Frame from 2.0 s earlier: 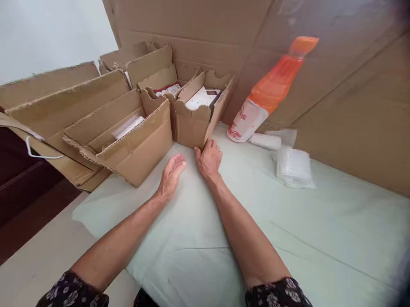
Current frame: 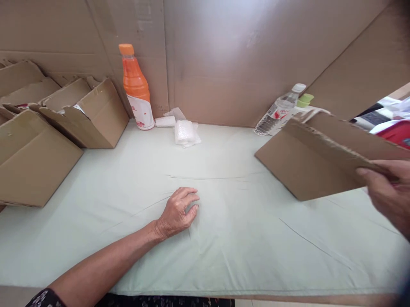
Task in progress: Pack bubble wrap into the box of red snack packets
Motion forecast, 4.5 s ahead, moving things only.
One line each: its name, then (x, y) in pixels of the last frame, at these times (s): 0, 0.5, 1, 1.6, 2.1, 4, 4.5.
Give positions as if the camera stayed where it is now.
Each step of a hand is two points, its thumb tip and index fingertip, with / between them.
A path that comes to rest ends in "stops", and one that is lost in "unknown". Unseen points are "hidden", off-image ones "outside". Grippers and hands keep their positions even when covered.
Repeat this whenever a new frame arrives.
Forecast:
cardboard box of red snack packets: (283, 164) (248, 172) (247, 170) (245, 175) (259, 154) (228, 143) (139, 130)
bubble wrap strip: (185, 131) (185, 131) (185, 131) (185, 131) (185, 131) (155, 208) (144, 196)
left hand: (195, 205)/(201, 201) (183, 198)/(181, 174) (188, 206)/(191, 177) (186, 205)/(191, 186) (213, 186)/(210, 162) (146, 178)/(145, 182) (123, 172)/(124, 176)

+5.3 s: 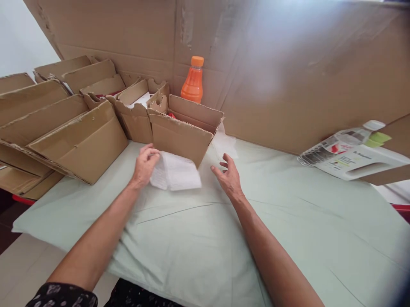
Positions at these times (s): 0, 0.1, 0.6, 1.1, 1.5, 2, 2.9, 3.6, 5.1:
cardboard box of red snack packets: (184, 132) (184, 132) (210, 139) (223, 140) stops
bubble wrap strip: (175, 172) (167, 169) (188, 181) (198, 188) (208, 219) (199, 223) (204, 205) (210, 208) (209, 222)
left hand: (161, 156)/(162, 156) (155, 151)/(155, 152) (177, 161)/(177, 162) (184, 169)/(183, 170) (186, 189)/(183, 188) (185, 244)/(185, 227) (185, 235)/(195, 230) (187, 240)/(199, 237) (193, 229)/(197, 224)
right hand: (211, 166)/(221, 152) (209, 166)/(220, 152) (217, 160)/(223, 152) (225, 190)/(232, 176) (231, 224)/(222, 190) (224, 224)/(221, 201) (213, 226)/(217, 205) (222, 236)/(219, 221) (210, 251)/(208, 237)

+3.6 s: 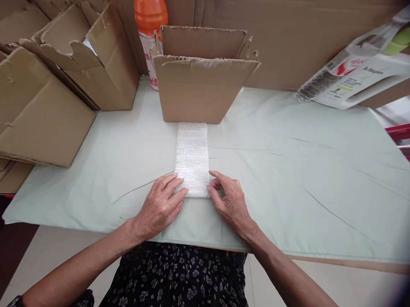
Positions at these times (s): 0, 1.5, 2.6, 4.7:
cardboard box of red snack packets: (201, 78) (201, 78) (201, 78) (191, 156)
bubble wrap strip: (193, 162) (194, 175) (190, 192) (245, 136)
left hand: (178, 197)/(188, 191) (182, 186)/(185, 181) (178, 199)/(174, 177) (146, 196)/(159, 200)
right hand: (212, 186)/(208, 173) (200, 201)/(198, 190) (203, 201)/(198, 194) (240, 129)/(273, 141)

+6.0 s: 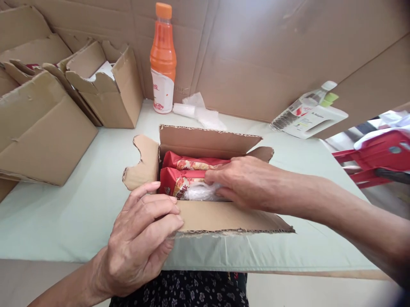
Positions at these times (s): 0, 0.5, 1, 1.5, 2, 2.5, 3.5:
cardboard box of red snack packets: (205, 183) (211, 173) (219, 158) (125, 154) (78, 134) (75, 128) (75, 128)
bubble wrap strip: (204, 192) (213, 189) (223, 166) (142, 154) (92, 123) (92, 120) (92, 120)
left hand: (170, 222)/(183, 223) (149, 210)/(145, 194) (179, 190)/(177, 167) (117, 217)/(88, 195) (97, 192)/(61, 175) (114, 201)/(114, 186) (140, 164)/(145, 160)
right hand: (224, 185)/(220, 189) (246, 175)/(234, 168) (234, 188)/(237, 188) (167, 160)/(167, 150) (127, 145)/(130, 131) (134, 143)/(134, 126) (119, 103)/(115, 97)

